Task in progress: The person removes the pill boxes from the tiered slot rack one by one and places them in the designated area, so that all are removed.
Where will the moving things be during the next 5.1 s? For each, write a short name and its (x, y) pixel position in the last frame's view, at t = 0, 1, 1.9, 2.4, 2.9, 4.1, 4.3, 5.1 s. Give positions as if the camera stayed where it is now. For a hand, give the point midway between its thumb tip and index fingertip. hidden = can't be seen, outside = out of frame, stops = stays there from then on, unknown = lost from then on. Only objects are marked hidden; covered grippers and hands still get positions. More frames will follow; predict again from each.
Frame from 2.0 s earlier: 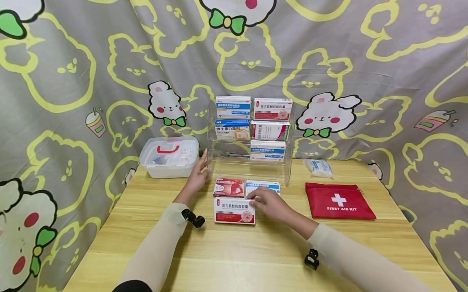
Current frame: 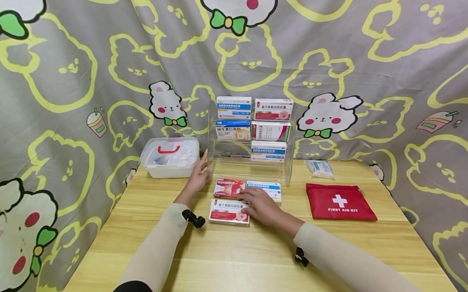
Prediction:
right hand: (239, 205) (233, 202) (236, 200) (237, 197) (247, 179) (270, 147) stops

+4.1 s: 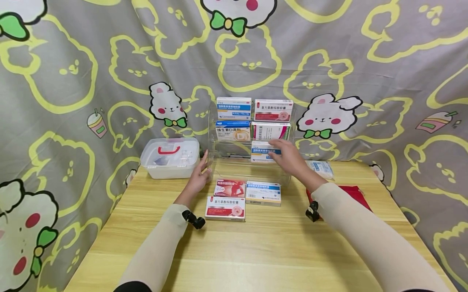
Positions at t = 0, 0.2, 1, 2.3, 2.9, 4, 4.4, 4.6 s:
blue and white pill box with orange stripe: (268, 152) (268, 152) (268, 152) (268, 151) (268, 147) (267, 152) (265, 166) (265, 175)
right hand: (269, 148) (272, 147) (273, 148) (273, 146) (273, 141) (273, 146) (271, 159) (271, 167)

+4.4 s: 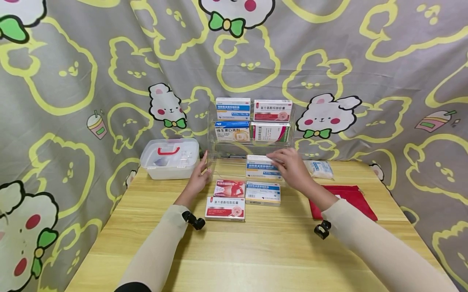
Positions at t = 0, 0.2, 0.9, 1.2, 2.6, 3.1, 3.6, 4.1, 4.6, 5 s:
blue and white pill box with orange stripe: (265, 166) (265, 175) (265, 205) (267, 211) (266, 216) stops
right hand: (270, 160) (270, 167) (270, 194) (270, 200) (266, 206) (266, 206) (266, 206) (265, 203) (255, 169) (248, 137)

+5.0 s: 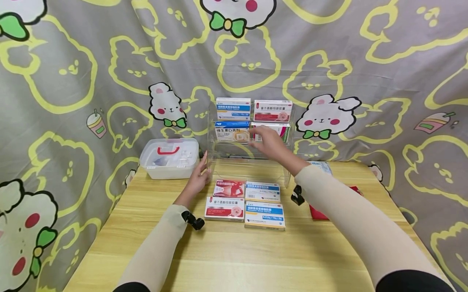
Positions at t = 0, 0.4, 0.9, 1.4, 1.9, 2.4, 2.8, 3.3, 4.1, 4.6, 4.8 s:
vitamin D3 drops box: (233, 131) (233, 131) (233, 131) (233, 132) (232, 132) (233, 131) (233, 125) (234, 124) (235, 125) (235, 139) (236, 145)
right hand: (248, 137) (246, 121) (243, 123) (244, 124) (245, 125) (246, 124) (248, 120) (250, 118) (252, 120) (252, 132) (253, 139)

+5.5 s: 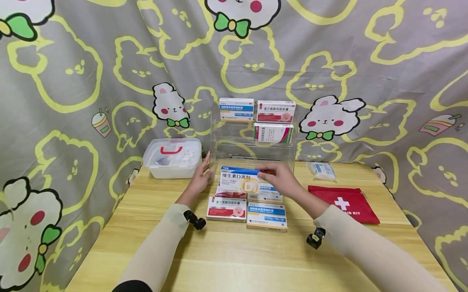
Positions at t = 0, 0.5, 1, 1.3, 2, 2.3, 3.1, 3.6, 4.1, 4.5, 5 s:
vitamin D3 drops box: (240, 180) (238, 207) (233, 231) (228, 236) (224, 237) (224, 237) (224, 240) (225, 239) (224, 233) stops
right hand: (257, 172) (253, 198) (247, 219) (243, 225) (240, 230) (239, 230) (237, 224) (237, 227) (239, 226) (238, 222) (238, 222)

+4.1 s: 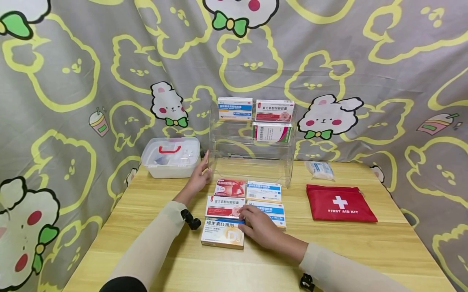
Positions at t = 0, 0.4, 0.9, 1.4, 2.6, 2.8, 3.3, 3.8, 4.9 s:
right hand: (238, 225) (237, 221) (237, 221) (245, 202) (275, 127) (278, 125) (278, 126) (278, 128) (278, 122)

